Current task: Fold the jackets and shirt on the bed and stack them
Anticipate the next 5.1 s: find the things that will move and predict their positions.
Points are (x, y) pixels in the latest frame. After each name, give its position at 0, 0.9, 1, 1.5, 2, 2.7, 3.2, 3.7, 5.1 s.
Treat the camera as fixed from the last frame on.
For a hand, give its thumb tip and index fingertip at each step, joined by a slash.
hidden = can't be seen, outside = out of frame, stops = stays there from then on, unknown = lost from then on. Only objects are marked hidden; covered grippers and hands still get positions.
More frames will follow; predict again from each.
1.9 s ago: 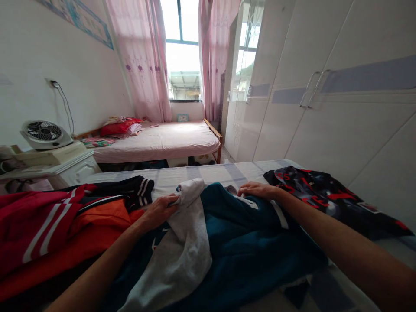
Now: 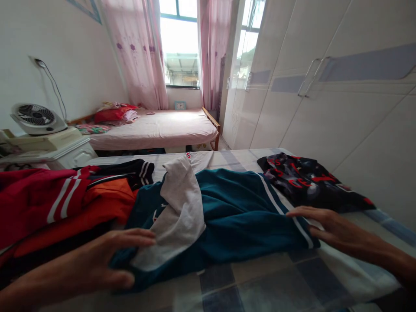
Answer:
teal varsity jacket with grey sleeves: (211, 218) (213, 208) (214, 208) (214, 206) (211, 209) (202, 212) (205, 211) (205, 211) (213, 207)
left hand: (133, 262)/(148, 233) (168, 181)/(166, 170) (175, 209)/(181, 196) (156, 230)/(151, 215) (147, 235)/(145, 241) (182, 238)/(196, 226) (184, 239)/(194, 226) (180, 235)/(190, 228) (159, 220)/(170, 206)
right hand: (303, 220)/(287, 211) (254, 167)/(253, 160) (260, 179)/(256, 177) (294, 212)/(287, 208) (296, 204)/(294, 203) (217, 168)/(214, 165) (170, 156)/(172, 158) (267, 188)/(263, 186) (278, 183)/(276, 177)

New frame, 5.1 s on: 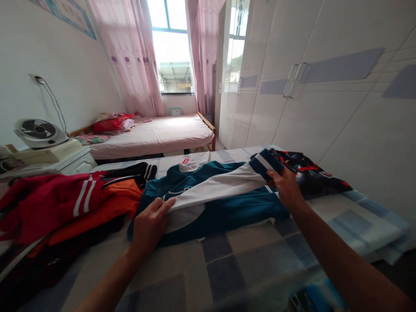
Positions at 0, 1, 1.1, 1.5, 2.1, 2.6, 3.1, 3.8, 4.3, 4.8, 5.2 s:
teal varsity jacket with grey sleeves: (211, 198) (215, 203) (214, 202) (213, 204) (213, 207) (213, 209) (202, 203) (210, 210) (211, 209) (209, 211) (207, 209)
left hand: (166, 211)/(174, 200) (174, 169)/(173, 172) (169, 167)/(169, 170) (175, 170)/(171, 174) (167, 186)/(171, 185) (173, 186)/(170, 185) (169, 183)/(171, 187) (165, 181)/(170, 187) (163, 181)/(167, 179) (166, 186)/(168, 181) (182, 211)/(188, 199)
right hand: (264, 173)/(263, 169) (248, 165)/(245, 164) (249, 162)/(248, 164) (245, 165)/(245, 164) (262, 175)/(257, 176) (231, 165)/(228, 164) (198, 143)/(199, 140) (264, 184)/(256, 181) (261, 165)/(258, 165) (259, 172)/(254, 172) (229, 191)/(227, 184)

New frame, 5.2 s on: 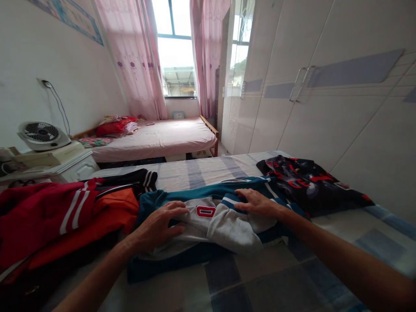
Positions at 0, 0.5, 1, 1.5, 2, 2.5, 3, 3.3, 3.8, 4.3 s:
teal varsity jacket with grey sleeves: (211, 224) (215, 222) (216, 218) (216, 220) (214, 220) (220, 219) (221, 219) (221, 219) (221, 219) (217, 220)
left hand: (183, 226)/(191, 212) (192, 215)/(198, 207) (203, 203)/(203, 197) (193, 198)/(191, 203) (163, 205)/(164, 197) (134, 241)/(133, 238) (148, 196)/(154, 191) (153, 192)/(157, 191) (154, 193)/(157, 189) (152, 199)/(148, 190)
right hand: (236, 204)/(234, 194) (249, 137)/(248, 134) (275, 125)/(274, 121) (269, 183)/(267, 182) (260, 185)/(257, 175) (214, 215)/(211, 201) (215, 215)/(212, 201) unknown

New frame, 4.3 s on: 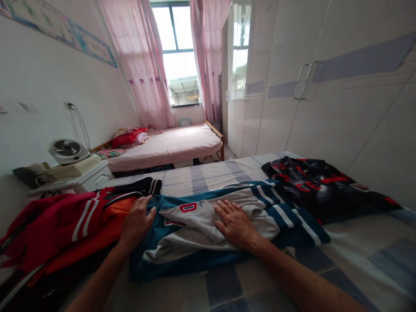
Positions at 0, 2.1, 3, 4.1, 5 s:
teal varsity jacket with grey sleeves: (221, 227) (261, 215) (237, 207) (238, 231) (237, 221)
right hand: (216, 223)/(213, 207) (321, 215)/(316, 209) (271, 181)/(262, 166) (215, 177)/(215, 173) (241, 193)/(241, 186)

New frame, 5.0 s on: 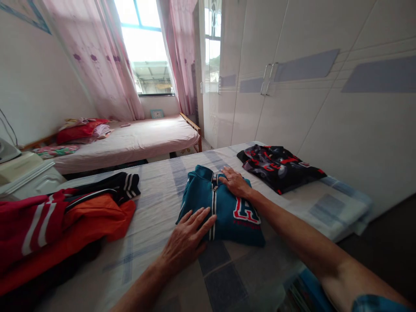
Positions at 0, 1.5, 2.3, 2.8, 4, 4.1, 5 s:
teal varsity jacket with grey sleeves: (220, 204) (242, 186) (248, 163) stops
red, white and black zip jacket: (27, 225) (27, 225) (27, 225) (27, 225) outside outside (117, 242)
left hand: (204, 238)/(217, 218) (187, 215)/(189, 203) (187, 215)/(191, 210) (187, 216)/(192, 212) (1, 200)/outside outside (220, 225)/(226, 226)
right hand: (222, 178)/(221, 173) (259, 180)/(260, 180) (314, 174)/(316, 170) (225, 190)/(221, 183) (210, 198)/(206, 194) (210, 198)/(206, 194) unknown

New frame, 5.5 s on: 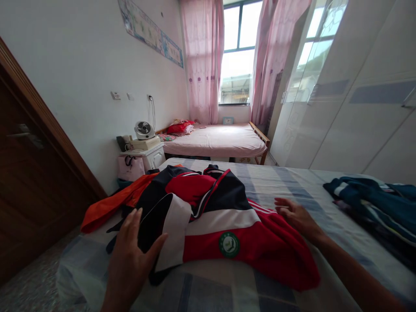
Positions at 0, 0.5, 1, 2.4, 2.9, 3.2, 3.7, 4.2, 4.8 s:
red, white and black zip jacket: (211, 221) (208, 217) (268, 216) (277, 193) (284, 265) (296, 262) (281, 221) (246, 212) (251, 204)
left hand: (163, 232)/(141, 208) (177, 232)/(177, 222) (224, 191)/(225, 182) unknown
right hand: (278, 207)/(272, 200) (232, 185)/(232, 187) outside/(400, 145) (394, 181)/(390, 168) outside/(404, 229) (340, 210)/(337, 198) (314, 156)/(307, 157) (317, 213)/(321, 219) (312, 189)/(303, 196)

